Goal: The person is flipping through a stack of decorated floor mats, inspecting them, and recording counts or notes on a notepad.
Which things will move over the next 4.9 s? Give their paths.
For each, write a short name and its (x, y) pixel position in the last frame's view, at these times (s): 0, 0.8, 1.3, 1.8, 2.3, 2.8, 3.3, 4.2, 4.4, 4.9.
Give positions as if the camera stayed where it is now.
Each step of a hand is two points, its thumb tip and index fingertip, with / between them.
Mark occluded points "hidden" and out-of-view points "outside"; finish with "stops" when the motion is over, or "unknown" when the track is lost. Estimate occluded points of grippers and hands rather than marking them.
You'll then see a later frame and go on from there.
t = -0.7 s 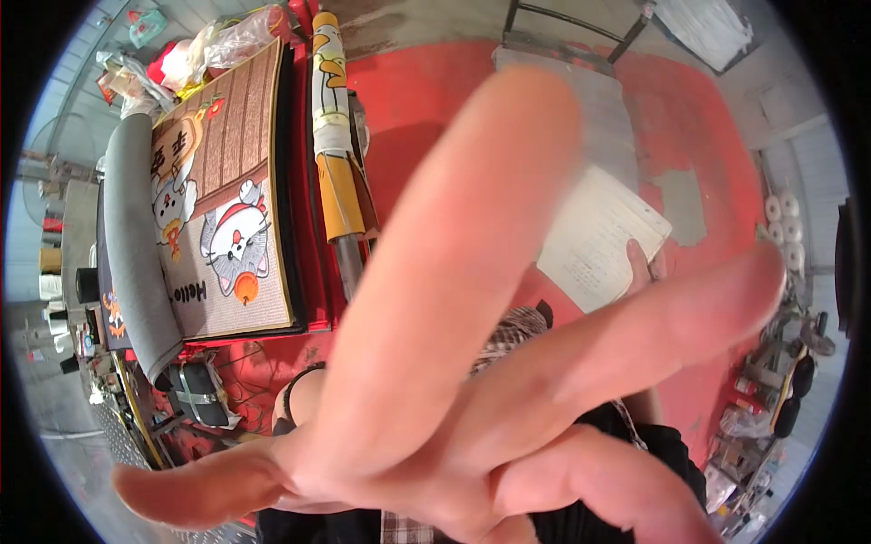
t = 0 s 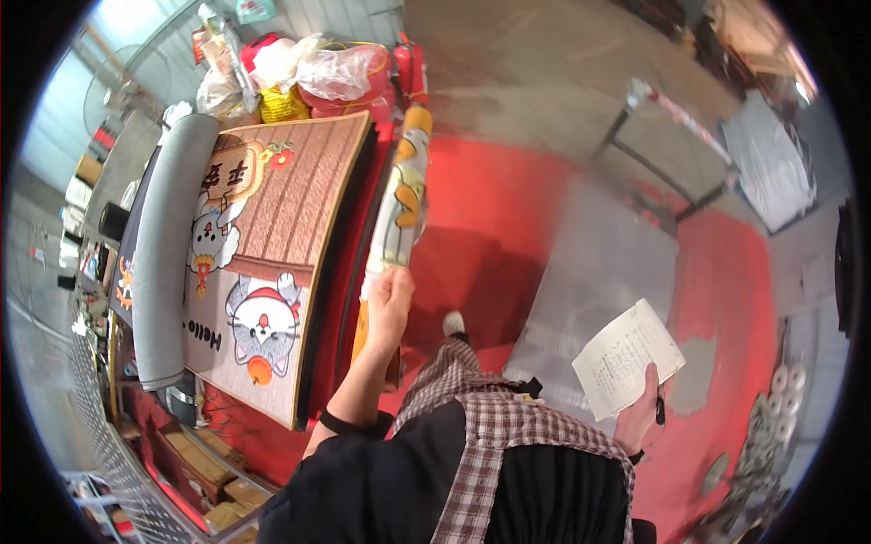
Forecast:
white paper notepad: (626, 358) (509, 118) (509, 45) (425, 25) (337, 37) (290, 82) (285, 122) (341, 181) stops
black pen: (660, 408) (569, 111) (551, 35) (456, 3) (350, 11) (288, 58) (259, 107) (161, 150) (150, 140) (149, 140)
dark cartoon floor mat with grey backing: (161, 245) (161, 245) (161, 245) (161, 245) (161, 245) (161, 245) (161, 245) (172, 237) (165, 226) (157, 236)
left hand: (404, 268)/(413, 291) (347, 206)/(350, 219) (347, 177)/(323, 194) (331, 187)/(309, 210) (340, 179)/(330, 200) (354, 160)/(345, 177) (299, 137)/(295, 157) (350, 187)/(363, 203) stops
right hand: (654, 366)/(657, 352) (531, 97)/(528, 91) (521, 27)/(519, 29) (430, 5)/(427, 8) (333, 23)/(325, 28) (280, 73)/(273, 81) (263, 113)/(260, 125) (161, 161)/(158, 156) (148, 153)/(145, 146) (150, 156)/(147, 150)

